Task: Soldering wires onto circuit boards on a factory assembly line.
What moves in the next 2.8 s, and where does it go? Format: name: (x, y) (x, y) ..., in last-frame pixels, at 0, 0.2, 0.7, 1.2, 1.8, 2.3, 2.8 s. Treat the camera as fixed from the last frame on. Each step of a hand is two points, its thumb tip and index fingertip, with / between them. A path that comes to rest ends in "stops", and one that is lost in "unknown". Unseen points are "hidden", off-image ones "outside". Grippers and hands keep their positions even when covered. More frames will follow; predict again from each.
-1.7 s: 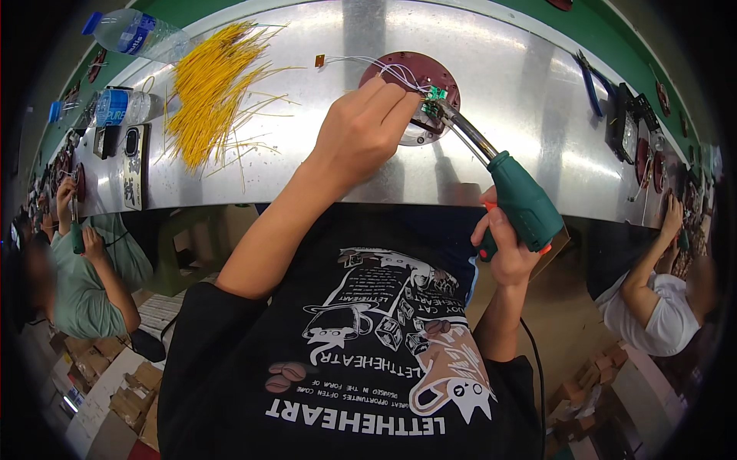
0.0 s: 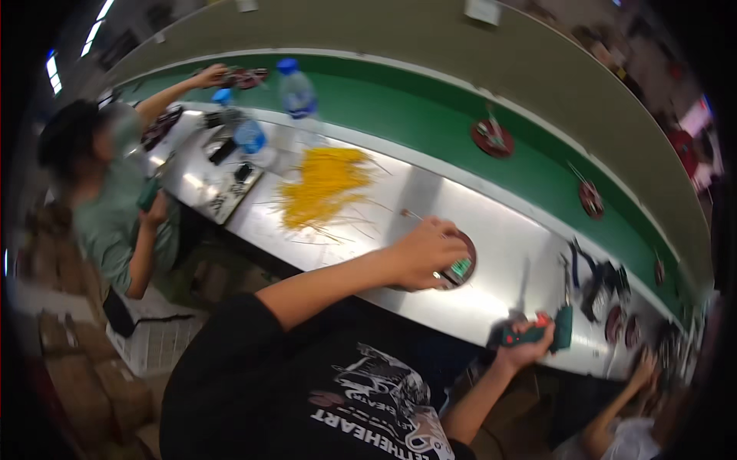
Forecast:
round dark red base with circuit board: (450, 259) (463, 199) (436, 105) stops
round dark red base with circuit board: (492, 138) (492, 138) (507, 150) (454, 232) (449, 246) stops
left hand: (446, 282)/(463, 258) (458, 222)/(466, 206) (500, 156)/(501, 144) (479, 251)/(472, 231) (335, 180)/(335, 177) (342, 157)/(341, 153) (337, 143)/(338, 138)

